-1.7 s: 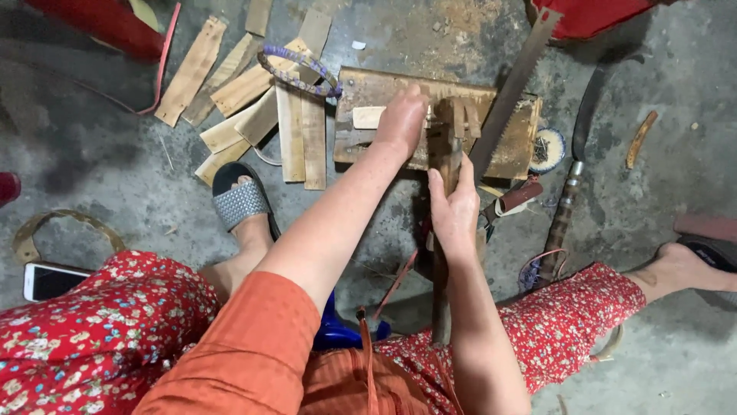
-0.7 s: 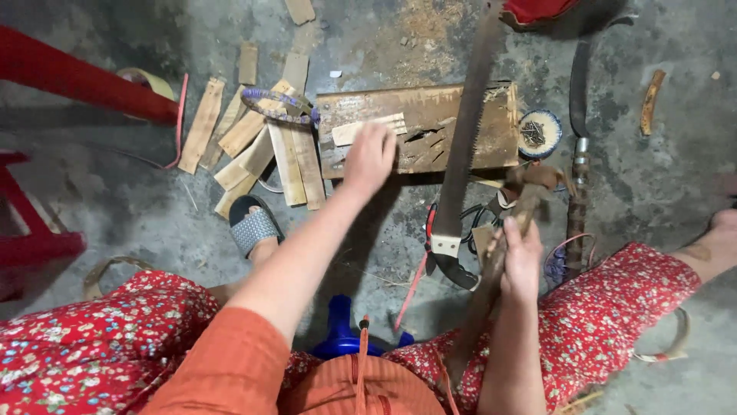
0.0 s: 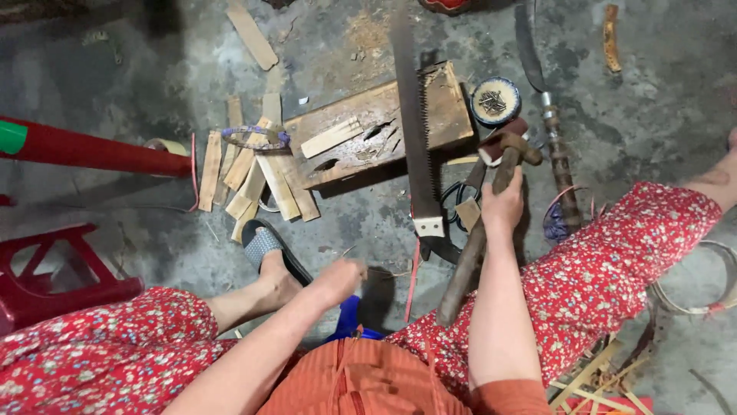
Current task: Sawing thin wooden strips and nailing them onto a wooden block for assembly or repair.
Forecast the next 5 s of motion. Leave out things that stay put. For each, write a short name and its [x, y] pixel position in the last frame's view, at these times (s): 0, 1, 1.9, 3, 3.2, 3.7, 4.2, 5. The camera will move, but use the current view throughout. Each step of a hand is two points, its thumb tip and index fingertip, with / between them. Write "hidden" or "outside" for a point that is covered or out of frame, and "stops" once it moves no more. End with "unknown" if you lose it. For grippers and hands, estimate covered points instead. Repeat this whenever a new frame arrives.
hand saw: [417, 144] [417, 144] [417, 144] [415, 130] [416, 130] [424, 130] [415, 133] [367, 130]
left hand: [361, 276]/[361, 281] [346, 208]/[352, 205] [415, 218]/[415, 228] [336, 155]/[331, 142] [330, 150]/[325, 133] [329, 124]/[315, 112] [334, 119]/[323, 106] [331, 117]/[321, 109]
right hand: [488, 184]/[520, 167] [453, 230]/[463, 212] [417, 230]/[418, 226] [419, 243]/[433, 224] [412, 240]/[433, 216] [412, 237]/[442, 210] [407, 233]/[428, 211] [390, 219]/[404, 206]

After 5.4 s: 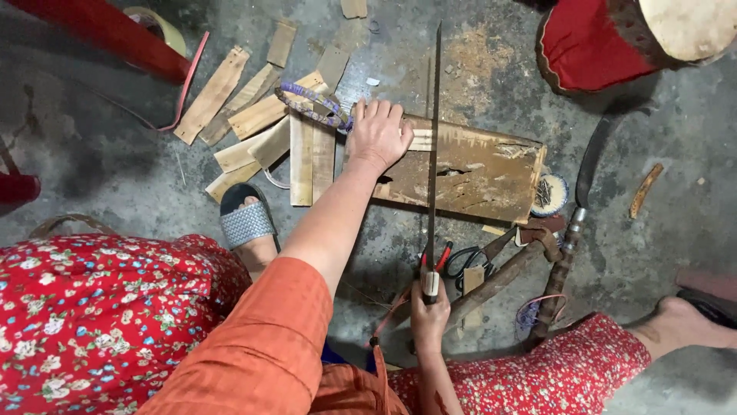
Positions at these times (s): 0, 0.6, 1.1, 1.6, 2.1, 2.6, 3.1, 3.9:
hand saw: [434, 167] [433, 154] [432, 170] [432, 172] [437, 149] [432, 161] [434, 166] [434, 149]
right hand: [417, 285]/[426, 276] [417, 272]/[426, 266] [407, 286]/[410, 286] [408, 288]/[416, 284] [412, 266]/[416, 275] [405, 277]/[412, 269] [407, 282]/[412, 278] [411, 269]/[417, 265]

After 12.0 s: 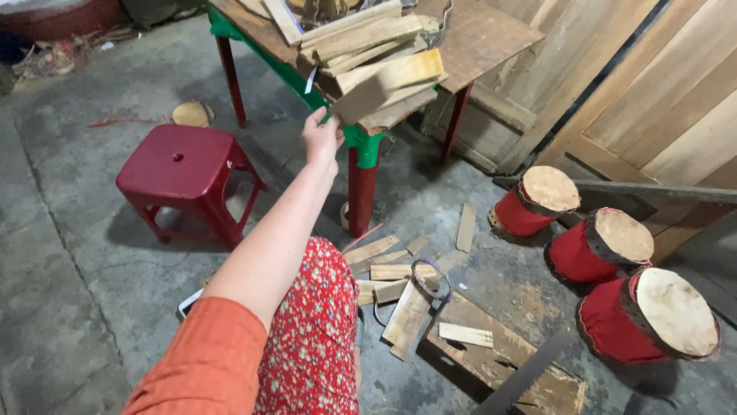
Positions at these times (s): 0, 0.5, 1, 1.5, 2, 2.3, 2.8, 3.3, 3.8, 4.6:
hand saw: hidden hidden [498, 403] [494, 406] [501, 403] outside [513, 409] [523, 412] [519, 412] outside
brown wooden slat: [359, 100] [370, 135] [364, 59] [347, 50] hidden hidden hidden hidden hidden hidden
left hand: [331, 117]/[323, 110] [345, 130]/[330, 113] [334, 90]/[330, 86] [333, 54]/[336, 32] [459, 323]/[471, 314] [443, 339]/[447, 322] [449, 336]/[460, 318] [447, 318]/[459, 316] [446, 372]/[471, 328] [445, 366]/[474, 330]

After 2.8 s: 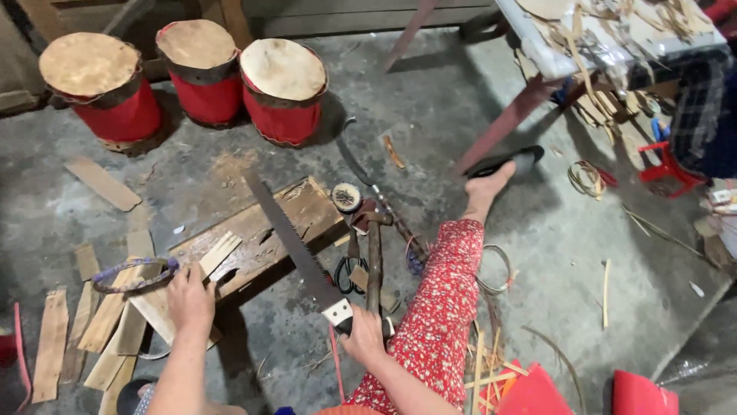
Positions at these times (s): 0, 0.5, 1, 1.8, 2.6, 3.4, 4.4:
hand saw: [299, 254] [304, 247] [303, 249] [308, 246] [252, 240] [254, 252] [246, 245]
left hand: [210, 285]/[196, 264] [188, 281]/[194, 263] [244, 304]/[212, 259] [232, 311]/[212, 261] [227, 320]/[214, 266] [232, 291]/[217, 262] [226, 297]/[209, 256]
right hand: [346, 336]/[349, 308] [343, 324]/[346, 314] [337, 326]/[342, 324] [345, 324]/[347, 315] [309, 308]/[308, 303] [305, 316]/[304, 309] [303, 315]/[303, 309]

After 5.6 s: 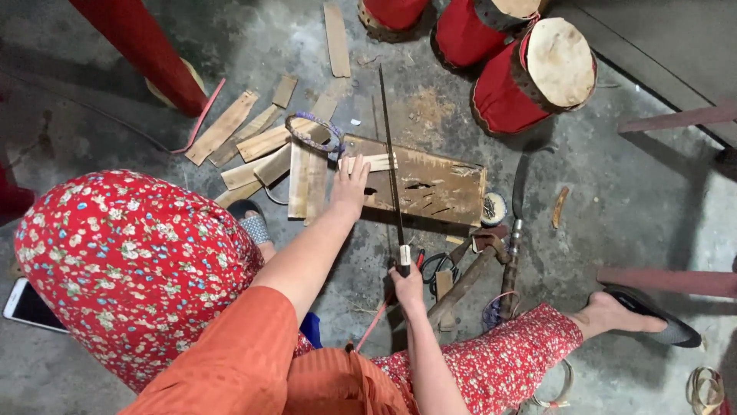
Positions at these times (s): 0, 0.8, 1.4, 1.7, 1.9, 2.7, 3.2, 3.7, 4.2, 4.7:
hand saw: [394, 179] [403, 183] [404, 182] [404, 180] [402, 183] [401, 194] [401, 190] [400, 161] [404, 177] [399, 196]
left hand: [365, 200]/[368, 166] [359, 186]/[371, 162] [360, 171]/[374, 163] [372, 184]/[381, 162] [371, 193]/[381, 164] [366, 198]/[378, 163] [367, 195]/[378, 162] stops
right hand: [392, 268]/[395, 267] [393, 272]/[395, 267] [394, 267]/[398, 263] [391, 265]/[393, 261] [391, 269]/[394, 266] [387, 280]/[390, 277] [383, 285]/[386, 281] [388, 255]/[393, 250] [387, 263]/[386, 265] [382, 284]/[386, 285]

